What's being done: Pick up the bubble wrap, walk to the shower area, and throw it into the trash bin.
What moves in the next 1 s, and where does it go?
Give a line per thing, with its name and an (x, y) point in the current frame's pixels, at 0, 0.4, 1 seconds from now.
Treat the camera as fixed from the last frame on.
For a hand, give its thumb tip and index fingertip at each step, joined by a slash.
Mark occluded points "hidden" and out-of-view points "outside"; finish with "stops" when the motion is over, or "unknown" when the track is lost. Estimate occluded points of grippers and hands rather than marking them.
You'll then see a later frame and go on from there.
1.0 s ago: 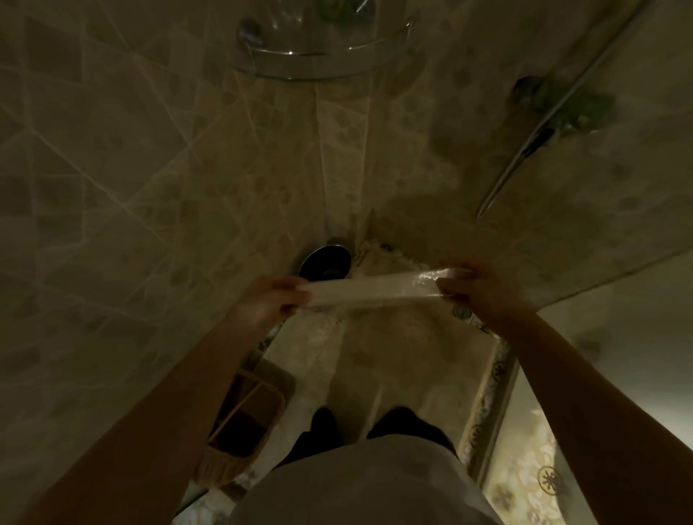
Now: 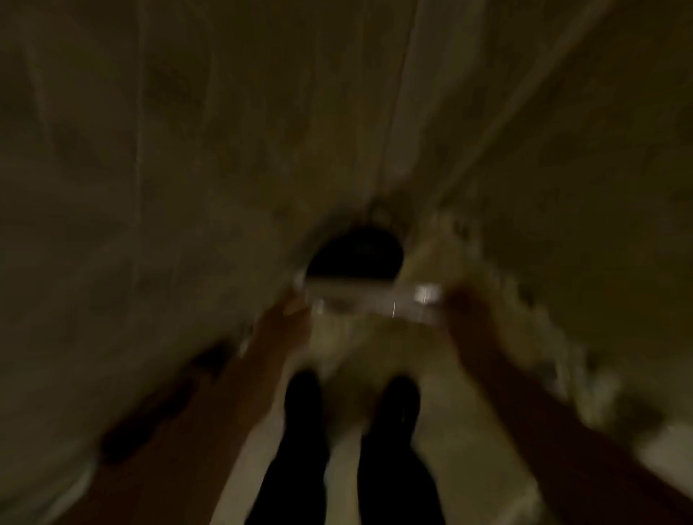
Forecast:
clear bubble wrap strip: (374, 299) (361, 254) (378, 277)
left hand: (299, 294)/(309, 289) (338, 272)/(335, 284) (324, 286)/(323, 284)
right hand: (456, 307)/(442, 314) (418, 278)/(420, 272) (403, 284)/(407, 275)

